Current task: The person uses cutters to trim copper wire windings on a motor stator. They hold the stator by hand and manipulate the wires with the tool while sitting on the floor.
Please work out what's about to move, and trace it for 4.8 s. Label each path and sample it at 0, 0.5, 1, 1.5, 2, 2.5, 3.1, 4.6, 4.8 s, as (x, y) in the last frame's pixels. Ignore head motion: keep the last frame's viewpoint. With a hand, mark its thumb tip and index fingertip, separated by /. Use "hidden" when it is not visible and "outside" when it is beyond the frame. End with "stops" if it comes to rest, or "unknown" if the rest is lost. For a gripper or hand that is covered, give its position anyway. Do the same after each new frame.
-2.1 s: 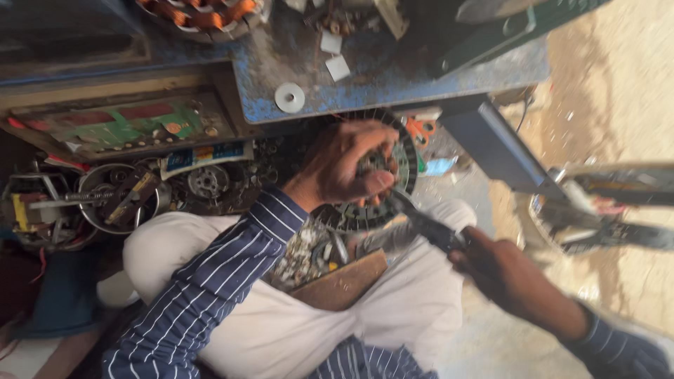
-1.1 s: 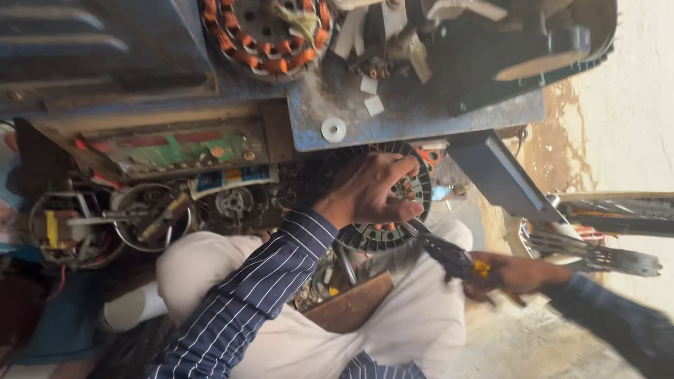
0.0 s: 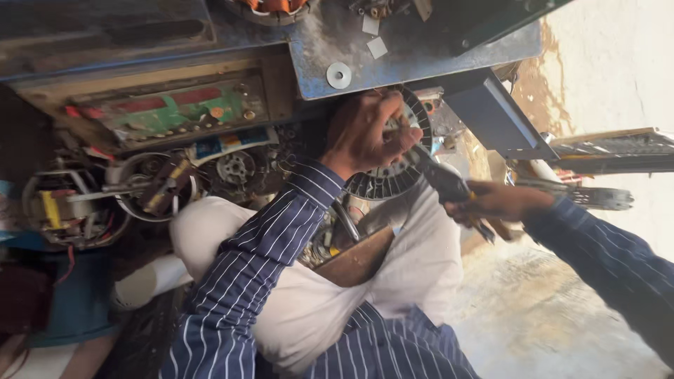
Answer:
yellow-handled cutters: (455, 191) (452, 178) (471, 176) (449, 193) (452, 190) (434, 187) (445, 176) (459, 176) (459, 178)
dark round motor stator with copper windings: (379, 144) (380, 136) (380, 141) (385, 139) (381, 143) (385, 122) (404, 142) (372, 141) (374, 139)
left hand: (416, 138)/(393, 128) (413, 134)/(399, 97) (404, 133)/(399, 113) (420, 137)/(395, 119) (415, 141)/(386, 124) (419, 151)/(396, 122) (441, 157)/(402, 113) (411, 130)/(382, 125) (414, 132)/(387, 117)
right hand: (450, 209)/(450, 210) (449, 197)/(444, 184) (482, 191)/(497, 180) (452, 206)/(464, 206) (464, 212)/(450, 200) (431, 201)/(438, 198) (450, 183)/(456, 186) (466, 191)/(479, 184) (464, 191)/(481, 179)

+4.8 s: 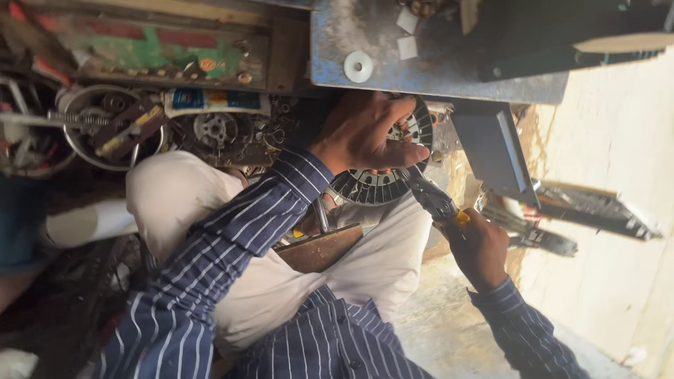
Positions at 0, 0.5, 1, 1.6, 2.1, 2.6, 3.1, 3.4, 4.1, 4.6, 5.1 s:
yellow-handled cutters: (442, 208) (457, 204) (454, 199) (449, 194) (445, 196) (408, 175) (372, 219) (357, 219) (334, 234) (345, 217) (348, 210)
dark round motor stator with copper windings: (376, 149) (375, 153) (377, 148) (379, 155) (376, 157) (399, 138) (408, 164) (419, 162) (435, 134) (421, 158) (406, 175)
left hand: (421, 157)/(395, 130) (432, 150)/(403, 117) (426, 149)/(407, 123) (430, 161)/(404, 120) (417, 157)/(400, 129) (431, 151)/(417, 96) (440, 160)/(417, 108) (444, 160)/(425, 95) (441, 154)/(424, 87) (438, 167)/(430, 101) (448, 171)/(440, 96)
right hand: (443, 223)/(463, 215) (462, 236)/(452, 221) (440, 224)/(445, 214) (461, 200)/(465, 205) (441, 214)/(449, 214) (414, 184)/(424, 173) (353, 223)/(358, 221) (341, 221)/(342, 222) (338, 216)/(334, 214) (345, 210)/(337, 208) (350, 211)/(349, 209)

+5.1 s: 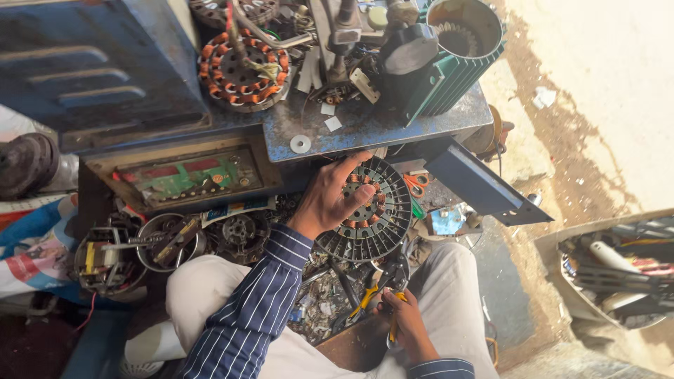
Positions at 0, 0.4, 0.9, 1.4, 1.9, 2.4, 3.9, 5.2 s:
yellow-handled cutters: (384, 290) (384, 287) (384, 285) (382, 284) (380, 283) (383, 282) (431, 266) (434, 254)
left hand: (372, 189)/(369, 153) (344, 176)/(360, 158) (356, 182)/(354, 162) (357, 183)/(353, 164) (347, 194)/(373, 183) (351, 195)/(376, 174) (369, 189)/(378, 163) (371, 199)/(374, 170)
right hand: (386, 290)/(387, 289) (388, 286)/(387, 291) (388, 285)/(386, 288) (386, 285)/(384, 288) (386, 284)/(385, 287) (389, 282)/(390, 286) (447, 276)/(455, 276) (432, 253)/(438, 246)

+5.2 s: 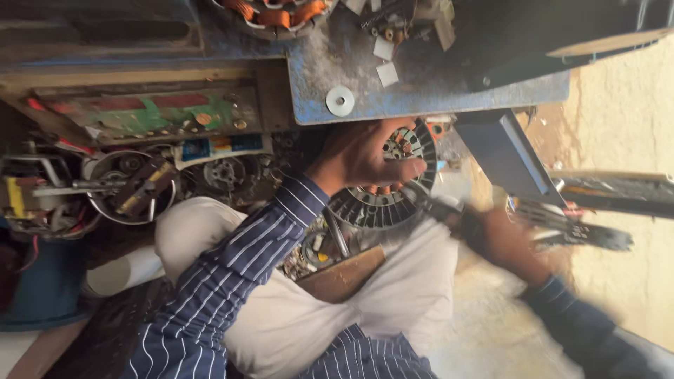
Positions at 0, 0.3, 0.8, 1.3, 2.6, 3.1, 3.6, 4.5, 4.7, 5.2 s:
yellow-handled cutters: (451, 217) (436, 225) (448, 225) (458, 231) (453, 223) (432, 218) (419, 198) (449, 199) (445, 210) (445, 217)
dark round motor stator with copper windings: (380, 173) (384, 174) (382, 169) (381, 173) (386, 180) (387, 151) (385, 162) (404, 147) (398, 159) (393, 157)
left hand: (419, 168)/(420, 116) (426, 166)/(425, 124) (422, 161)/(422, 128) (427, 167)/(431, 105) (420, 170)/(416, 119) (419, 170)/(408, 120) (416, 188)/(393, 145) (424, 142)/(418, 105) (419, 150)/(414, 111) (426, 163)/(425, 103)
right hand: (450, 218)/(456, 207) (442, 224)/(451, 219) (464, 262)/(448, 222) (457, 255)/(451, 243) (451, 245)/(446, 236) (427, 234)/(435, 232) (417, 218)/(434, 203) (461, 229)/(467, 222) (450, 230)/(438, 208) (438, 225)/(448, 225)

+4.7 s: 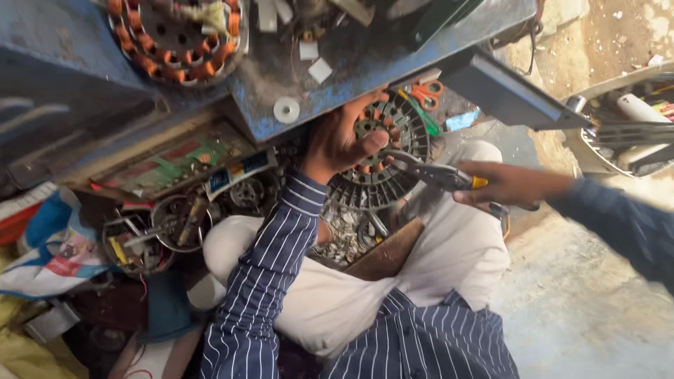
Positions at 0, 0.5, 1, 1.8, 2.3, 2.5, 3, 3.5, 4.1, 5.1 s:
yellow-handled cutters: (451, 179) (462, 183) (445, 161) (455, 213) (452, 209) (454, 205) (454, 190) (458, 195) (445, 211) (457, 196)
dark round motor stator with copper windings: (373, 151) (371, 148) (376, 179) (370, 150) (367, 141) (368, 148) (371, 166) (369, 162) (370, 164) (361, 170)
left hand: (379, 141)/(382, 96) (396, 148)/(390, 85) (399, 169)/(424, 151) (393, 159)/(374, 96) (402, 154)/(384, 93) (403, 160)/(379, 96) (384, 146)/(401, 96) (394, 165)/(394, 106) (394, 160)/(393, 105) (390, 170)/(409, 118)
right hand: (458, 199)/(446, 179) (455, 193)/(470, 190) (462, 177)/(470, 177) (450, 231)/(452, 227) (452, 230)/(459, 226) (456, 225)/(456, 220) (454, 200)/(468, 203) (465, 215)/(461, 184) (459, 236)/(463, 245) (472, 209)/(468, 205)

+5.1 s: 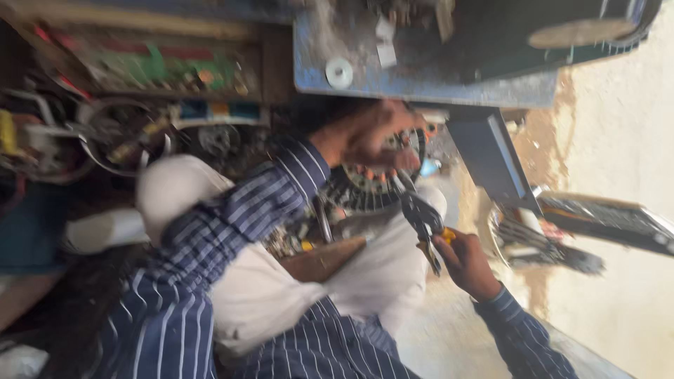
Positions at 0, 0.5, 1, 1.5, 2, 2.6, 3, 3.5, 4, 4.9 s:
yellow-handled cutters: (425, 222) (427, 217) (423, 216) (437, 215) (432, 221) (425, 207) (431, 212) (429, 201) (431, 205) (424, 207)
dark round motor stator with copper windings: (371, 159) (376, 161) (370, 157) (388, 168) (360, 144) (369, 141) (378, 150) (370, 147) (376, 153) (365, 146)
left hand: (413, 164)/(427, 131) (407, 152)/(414, 113) (405, 155)/(425, 118) (406, 137)/(396, 106) (388, 87)/(391, 73) (396, 90)/(393, 78) (405, 119)/(412, 96) (399, 139)/(410, 107) (415, 147)/(420, 96) (407, 140)/(418, 98)
right hand: (436, 238)/(431, 234) (434, 232)/(437, 233) (433, 234)/(437, 228) (450, 231)/(456, 229) (443, 235)/(448, 230) (434, 224)/(439, 230) (440, 222)/(443, 226) (446, 219)/(452, 213) (435, 212)/(433, 215) (437, 239)/(426, 223)

